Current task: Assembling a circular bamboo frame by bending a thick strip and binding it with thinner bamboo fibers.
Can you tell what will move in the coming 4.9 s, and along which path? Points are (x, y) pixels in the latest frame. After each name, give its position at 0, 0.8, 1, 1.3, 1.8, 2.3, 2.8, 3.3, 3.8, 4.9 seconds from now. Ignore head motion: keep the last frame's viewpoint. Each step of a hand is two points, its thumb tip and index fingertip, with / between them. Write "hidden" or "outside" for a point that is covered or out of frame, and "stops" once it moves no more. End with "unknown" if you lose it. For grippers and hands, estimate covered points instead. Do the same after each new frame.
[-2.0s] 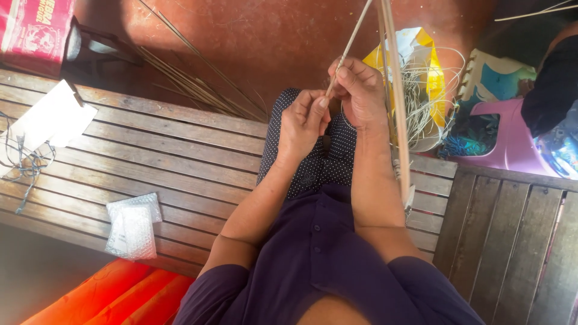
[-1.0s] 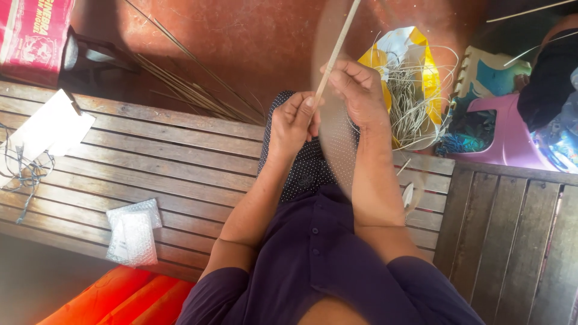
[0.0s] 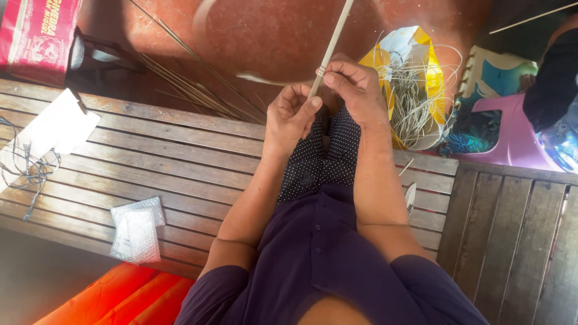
bamboo hoop frame with straight strip: (330, 51) (317, 57) (321, 60) (327, 53) (329, 53) (322, 54) (329, 53) (343, 53) (338, 52) (333, 53)
thin bamboo binding fiber: (321, 71) (314, 71) (317, 73) (320, 71) (319, 75) (317, 72) (322, 76) (339, 66) (329, 69) (324, 73)
left hand: (315, 100)/(312, 92) (308, 97)/(309, 90) (308, 94)/(316, 93) (314, 95)/(311, 94) (307, 89)/(312, 94) (308, 92)/(315, 97) (314, 97)/(316, 99) (313, 109)/(318, 108) (314, 109)/(312, 103) (307, 97)/(312, 97)
right hand: (325, 78)/(320, 72) (317, 78)/(310, 72) (319, 81)/(313, 74) (322, 80)/(317, 73) (320, 81)/(318, 77) (320, 80)/(315, 72) (324, 85)/(316, 81) (337, 68)/(333, 64) (333, 76)/(329, 67) (325, 79)/(324, 73)

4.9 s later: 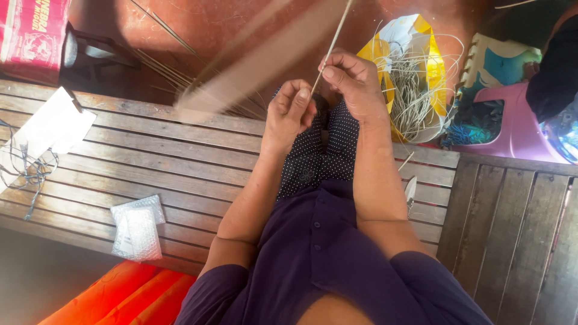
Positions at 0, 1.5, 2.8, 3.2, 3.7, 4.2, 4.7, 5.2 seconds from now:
bamboo hoop frame with straight strip: (332, 45) (328, 49) (330, 48) (324, 50) (326, 52) (332, 51) (303, 47) (275, 48)
thin bamboo binding fiber: (323, 66) (321, 66) (319, 71) (316, 71) (319, 72) (324, 72) (307, 68) (292, 72)
left hand: (306, 90)/(312, 91) (310, 90)/(310, 91) (310, 93)/(314, 88) (305, 90)/(307, 87) (306, 91)/(313, 90) (315, 97)/(319, 94) (291, 73)/(294, 59) (273, 73)/(272, 60)
right hand: (324, 72)/(323, 65) (321, 77)/(316, 69) (324, 73)/(320, 68) (320, 79)/(318, 71) (321, 80)/(316, 72) (323, 77)/(321, 75) (310, 82)/(310, 64) (311, 83)/(308, 76)

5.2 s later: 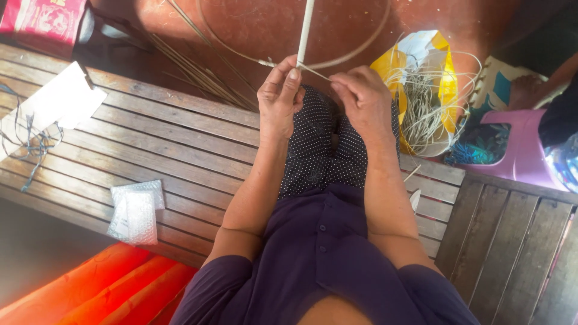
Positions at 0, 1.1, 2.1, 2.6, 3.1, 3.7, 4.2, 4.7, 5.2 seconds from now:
bamboo hoop frame with straight strip: (303, 47) (360, 71) (366, 78) (361, 85) (366, 98) (357, 88) (334, 72) (344, 78) (340, 83)
thin bamboo binding fiber: (315, 73) (350, 92) (343, 101) (340, 108) (343, 118) (326, 122) (320, 131) (331, 112) (329, 99)
left hand: (297, 72)/(297, 58) (334, 100)/(338, 89) (331, 106)/(333, 94) (324, 105)/(332, 95) (329, 114)/(336, 104) (324, 105)/(330, 97) (315, 98)/(317, 81) (320, 99)/(326, 92) (319, 106)/(325, 91)
right hand: (333, 86)/(331, 79) (360, 74)/(344, 85) (339, 101)/(339, 86) (340, 102)/(343, 96) (344, 114)/(345, 112) (326, 122)/(325, 119) (319, 157)/(324, 157) (331, 119)/(329, 96) (328, 104)/(326, 106)

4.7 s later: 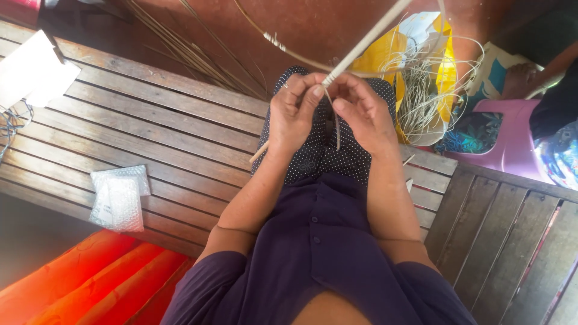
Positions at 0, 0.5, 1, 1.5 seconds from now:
bamboo hoop frame with straight strip: (346, 62) (341, 67) (332, 71) (161, 99)
thin bamboo binding fiber: (331, 99) (328, 85) (321, 85) hidden
left hand: (319, 85)/(326, 77) (318, 92)/(325, 76) (316, 96)/(317, 83) (156, 122)/(150, 121)
right hand: (330, 107)/(329, 82) (327, 89)/(325, 92) (320, 94)/(317, 94) (327, 131)/(321, 119)

